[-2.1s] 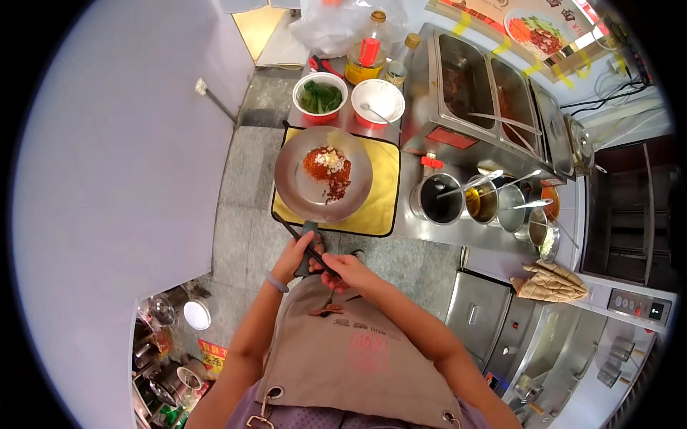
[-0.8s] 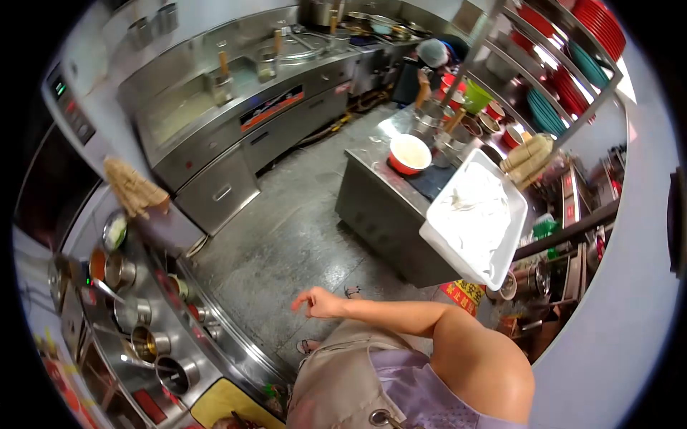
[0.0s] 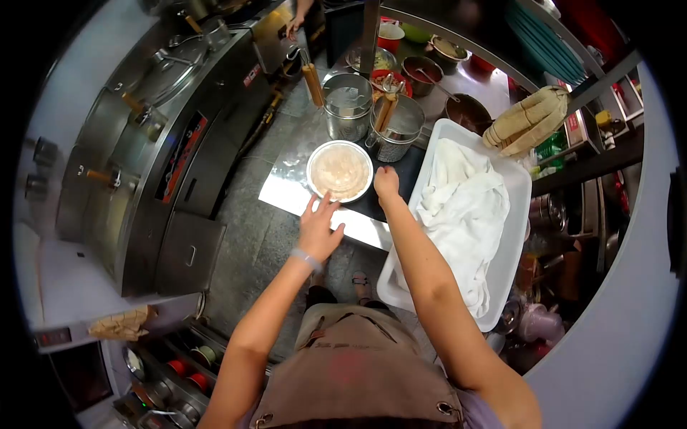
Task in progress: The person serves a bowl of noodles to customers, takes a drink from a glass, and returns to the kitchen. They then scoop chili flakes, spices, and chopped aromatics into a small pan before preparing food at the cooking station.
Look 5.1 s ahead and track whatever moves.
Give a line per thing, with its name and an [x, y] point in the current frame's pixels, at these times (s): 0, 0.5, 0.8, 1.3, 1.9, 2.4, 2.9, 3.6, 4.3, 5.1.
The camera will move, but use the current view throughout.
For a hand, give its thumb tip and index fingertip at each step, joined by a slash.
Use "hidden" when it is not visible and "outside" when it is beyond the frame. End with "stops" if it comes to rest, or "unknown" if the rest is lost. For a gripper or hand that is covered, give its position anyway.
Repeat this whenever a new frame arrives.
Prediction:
clear round plastic lid: [339, 171] [339, 175] [336, 173] [335, 177] [340, 183] [339, 180] [290, 168] hidden hidden hidden
noodle strainer basket with wooden handle: [124, 184] [124, 184] [124, 184] [124, 184] [124, 184] [124, 184] [124, 184] [124, 184] [119, 179] [142, 142]
left hand: [342, 224]/[336, 201] [367, 201]/[360, 197] [372, 200]/[368, 194] [356, 209]/[355, 196] [354, 210]/[349, 202] [348, 205]/[347, 194] [247, 168]/[254, 170] [243, 280]/[249, 275] [175, 349]/[179, 348] [165, 312]/[169, 310]
right hand: [378, 168]/[382, 165] [373, 199]/[374, 203] [379, 195]/[371, 193] [365, 203]/[361, 202] [369, 207]/[365, 213] [358, 203]/[363, 205] [367, 217]/[355, 229] [475, 234]/[487, 226] [96, 183]/[99, 165] [126, 147]/[129, 143]

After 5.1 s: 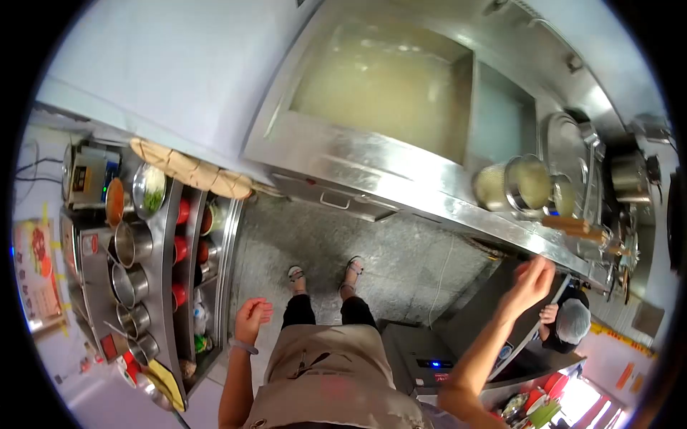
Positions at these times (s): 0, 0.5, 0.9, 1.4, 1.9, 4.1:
large rectangular steel lid with handle: [334, 201] [336, 198] [338, 206] [321, 268] [244, 246] hidden
left hand: [261, 303]/[265, 300] [243, 330]/[244, 329] [242, 325]/[243, 324] [222, 334]/[226, 332] [221, 334]/[226, 337] [256, 355]/[263, 354]
right hand: [532, 256]/[534, 253] [340, 200]/[335, 201] [343, 206]/[337, 207] [330, 263]/[326, 264] [315, 244]/[326, 256] [241, 137]/[243, 127]

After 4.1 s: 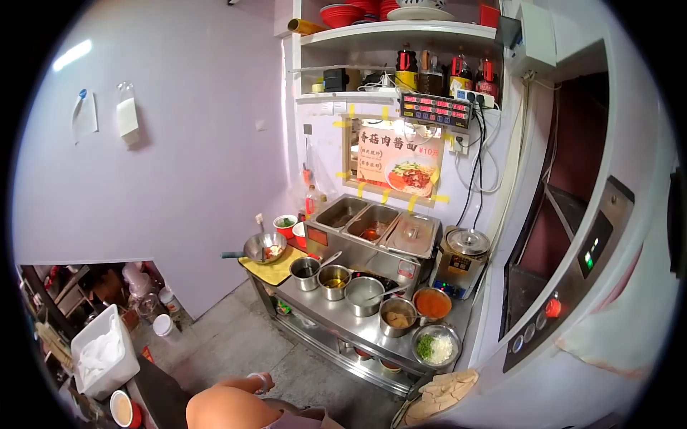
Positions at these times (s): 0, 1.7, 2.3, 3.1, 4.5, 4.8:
left hand: [272, 381]/[270, 384] [235, 281]/[236, 285] [245, 292]/[244, 297] [213, 296]/[211, 300] [216, 295]/[215, 298] [217, 295]/[218, 298]
right hand: outside/[464, 428] [233, 397]/[236, 406] [173, 351]/[174, 353] [172, 359]/[168, 355] [186, 370]/[185, 367] [185, 367]/[185, 366]

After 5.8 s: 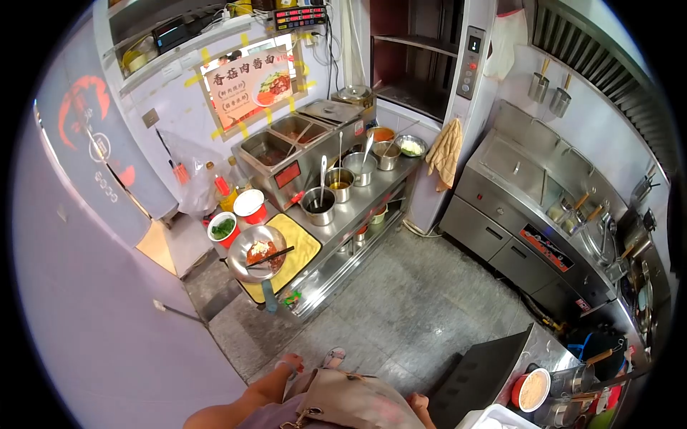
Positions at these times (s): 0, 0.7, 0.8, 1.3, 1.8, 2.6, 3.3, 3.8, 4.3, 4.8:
metal oil ladle: hidden [376, 85] [376, 85] [376, 85] [376, 85] [376, 85] [376, 85] [376, 85] [357, 88] [351, 94]
left hand: [301, 355]/[302, 359] [304, 366]/[302, 365] [303, 366]/[298, 365] [290, 356]/[288, 359] [287, 351]/[285, 351] [348, 306]/[347, 313] [355, 316]/[353, 321] [343, 289]/[342, 294] [377, 274]/[377, 281] [396, 271]/[396, 278]
right hand: [412, 390]/[409, 393] [413, 393]/[413, 393] [415, 392]/[416, 394] [411, 389]/[414, 392] [416, 379]/[416, 379] [460, 290]/[462, 293] [426, 247]/[428, 249] [397, 100]/[397, 99] [358, 86]/[356, 83] [353, 93]/[351, 90]

